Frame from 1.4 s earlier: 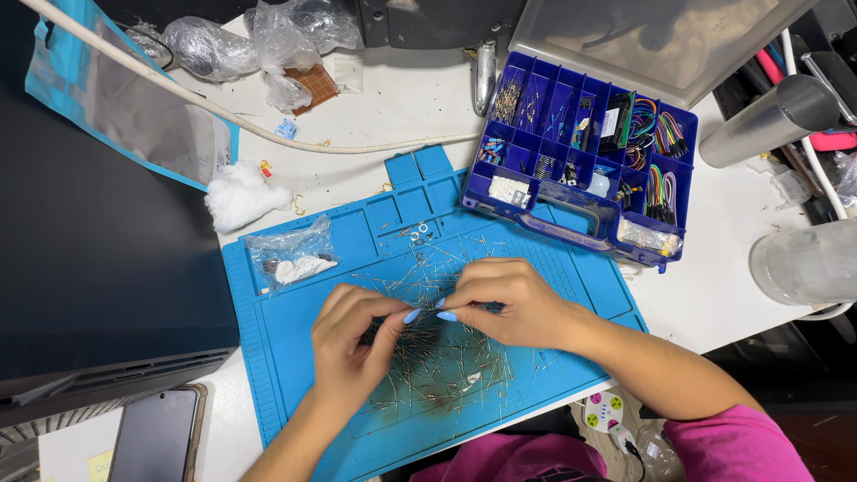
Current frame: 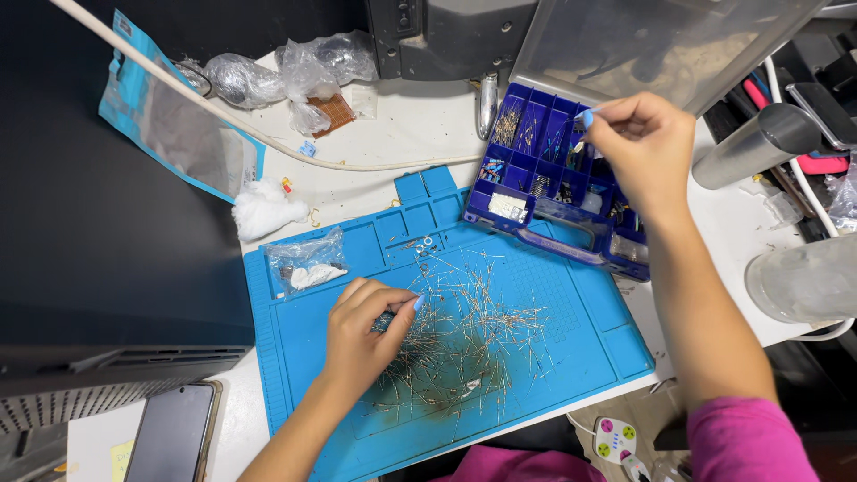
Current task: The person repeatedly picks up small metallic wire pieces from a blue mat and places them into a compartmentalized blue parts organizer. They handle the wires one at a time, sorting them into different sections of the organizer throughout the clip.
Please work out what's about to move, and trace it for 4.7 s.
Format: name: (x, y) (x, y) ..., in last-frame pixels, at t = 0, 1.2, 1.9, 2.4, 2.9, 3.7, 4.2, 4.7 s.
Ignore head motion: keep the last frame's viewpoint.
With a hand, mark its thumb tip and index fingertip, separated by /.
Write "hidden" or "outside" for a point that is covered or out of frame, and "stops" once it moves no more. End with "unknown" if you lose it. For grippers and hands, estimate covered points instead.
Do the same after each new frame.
small wire-lead component: hidden hidden (425, 277) (429, 285) (430, 284) (429, 286) (517, 148) hidden
left hand: (416, 298)/(418, 299) (412, 293)/(407, 272) (423, 301)/(416, 284) (421, 301)/(417, 282) (426, 303)/(427, 283) (424, 296)/(421, 291) (421, 296)/(423, 294) (406, 287)/(410, 283)
right hand: (589, 118)/(598, 115) (438, 270)/(423, 264) (435, 279)/(429, 264) (440, 288)/(437, 279) (444, 279)/(441, 280) (442, 278)/(437, 281) (524, 153)/(520, 151) (504, 178)/(497, 176)

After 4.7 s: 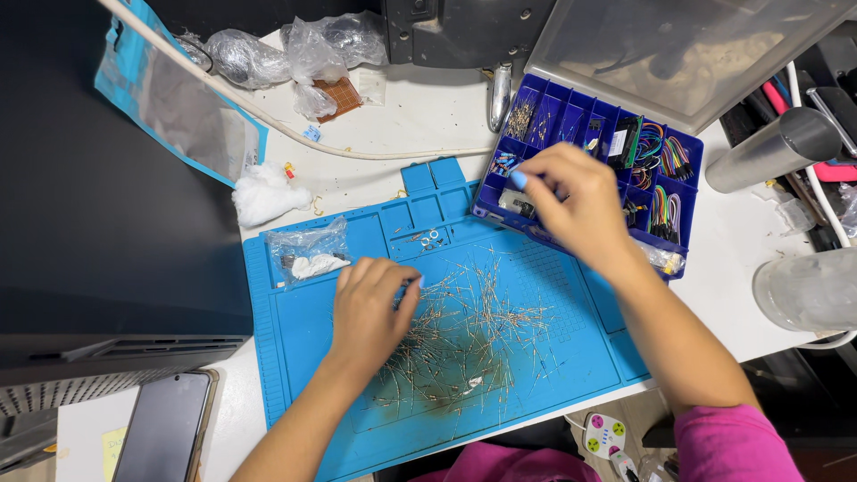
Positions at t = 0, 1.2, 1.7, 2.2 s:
bunch of metal wire pieces: (415, 341) (436, 323) (435, 318) (429, 326)
left hand: (415, 284)/(419, 279) (451, 339)/(446, 294) (451, 321)/(445, 292) (435, 293)/(438, 290)
right hand: (523, 176)/(516, 173) (481, 309)/(475, 288) (473, 290)/(471, 291) (442, 339)/(441, 313)

